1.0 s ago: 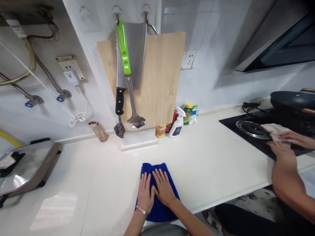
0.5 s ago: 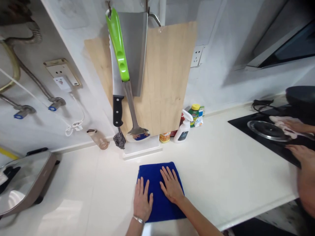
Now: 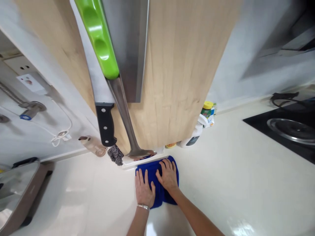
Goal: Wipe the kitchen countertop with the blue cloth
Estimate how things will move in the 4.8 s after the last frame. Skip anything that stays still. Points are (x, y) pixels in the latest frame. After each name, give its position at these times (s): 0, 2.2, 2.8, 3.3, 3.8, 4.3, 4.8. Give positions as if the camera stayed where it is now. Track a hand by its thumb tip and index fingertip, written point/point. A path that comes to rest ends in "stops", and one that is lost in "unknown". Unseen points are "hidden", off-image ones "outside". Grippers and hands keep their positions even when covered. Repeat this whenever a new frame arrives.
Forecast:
blue cloth: (157, 182) (111, 179) (112, 163) (108, 181) (121, 221) outside outside
left hand: (150, 183)/(146, 171) (118, 170)/(119, 161) (118, 155)/(120, 148) (119, 174)/(117, 164) (138, 213)/(133, 198) outside/(175, 228) outside

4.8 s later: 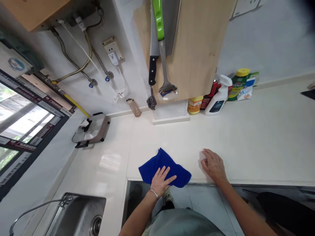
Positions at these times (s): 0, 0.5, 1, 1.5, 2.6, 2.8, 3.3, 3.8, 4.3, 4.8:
blue cloth: (164, 170) (124, 176) (138, 168) (179, 164) (220, 158) (211, 158) (231, 152) (273, 149) (289, 151) (214, 156)
left hand: (169, 186)/(175, 176) (127, 184)/(130, 175) (145, 182)/(152, 172) (189, 183)/(196, 169) (211, 169)/(219, 158) (204, 178)/(211, 165) (223, 179)/(234, 165) (260, 178)/(275, 164) (272, 179)/(284, 164) (203, 179)/(211, 166)
right hand: (205, 160)/(202, 151) (204, 160)/(202, 152) (203, 159)/(201, 150) (222, 160)/(217, 153) (226, 170)/(231, 162) (220, 169)/(225, 159) (243, 170)/(245, 157) (285, 169)/(286, 155) (297, 169)/(301, 154) (218, 167)/(221, 154)

